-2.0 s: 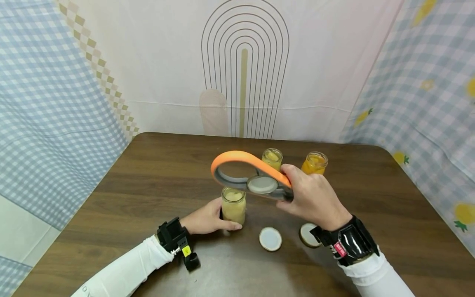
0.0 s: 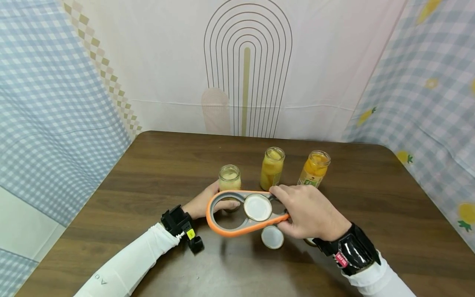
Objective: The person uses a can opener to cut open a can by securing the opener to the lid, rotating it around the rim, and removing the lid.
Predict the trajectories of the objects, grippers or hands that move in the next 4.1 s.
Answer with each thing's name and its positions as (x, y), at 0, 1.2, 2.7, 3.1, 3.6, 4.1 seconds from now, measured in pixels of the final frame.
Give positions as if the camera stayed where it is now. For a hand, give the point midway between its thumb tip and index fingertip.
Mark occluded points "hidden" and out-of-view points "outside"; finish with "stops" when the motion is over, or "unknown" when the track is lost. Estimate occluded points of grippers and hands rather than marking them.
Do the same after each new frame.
orange and gray jar opener: (246, 212) (241, 221) (239, 220) (243, 220) (240, 213) (238, 218)
glass jar of pale fruit: (230, 181) (230, 175) (229, 168) stops
white jar lid with gold rim: (258, 207) (252, 216) (249, 216) (253, 216) (251, 210) (248, 213)
left hand: (239, 197) (240, 183) (235, 170) (232, 172) (223, 179) (220, 177)
right hand: (277, 206) (273, 212) (270, 215) (275, 210) (271, 202) (267, 205)

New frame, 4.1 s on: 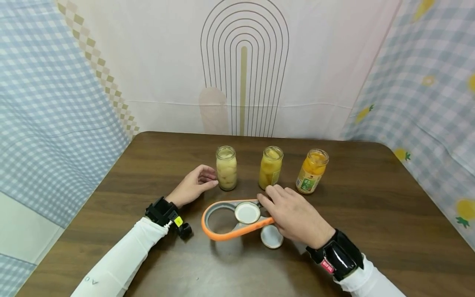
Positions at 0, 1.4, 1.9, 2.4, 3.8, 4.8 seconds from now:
orange and gray jar opener: (237, 218) (232, 233) (232, 231) (233, 230) (231, 227) (234, 220)
white jar lid with gold rim: (247, 213) (236, 225) (236, 224) (238, 223) (244, 232) (244, 232)
right hand: (266, 204) (256, 214) (254, 211) (256, 211) (256, 207) (264, 197)

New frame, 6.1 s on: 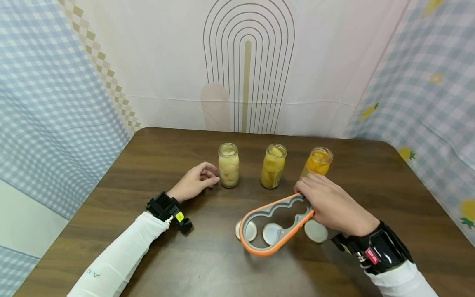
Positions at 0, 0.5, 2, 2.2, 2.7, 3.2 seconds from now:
orange and gray jar opener: (275, 223) (295, 220) (350, 206) (354, 205) (361, 203) (362, 203)
right hand: (303, 201) (323, 205) (379, 207) (384, 208) (393, 210) (391, 212)

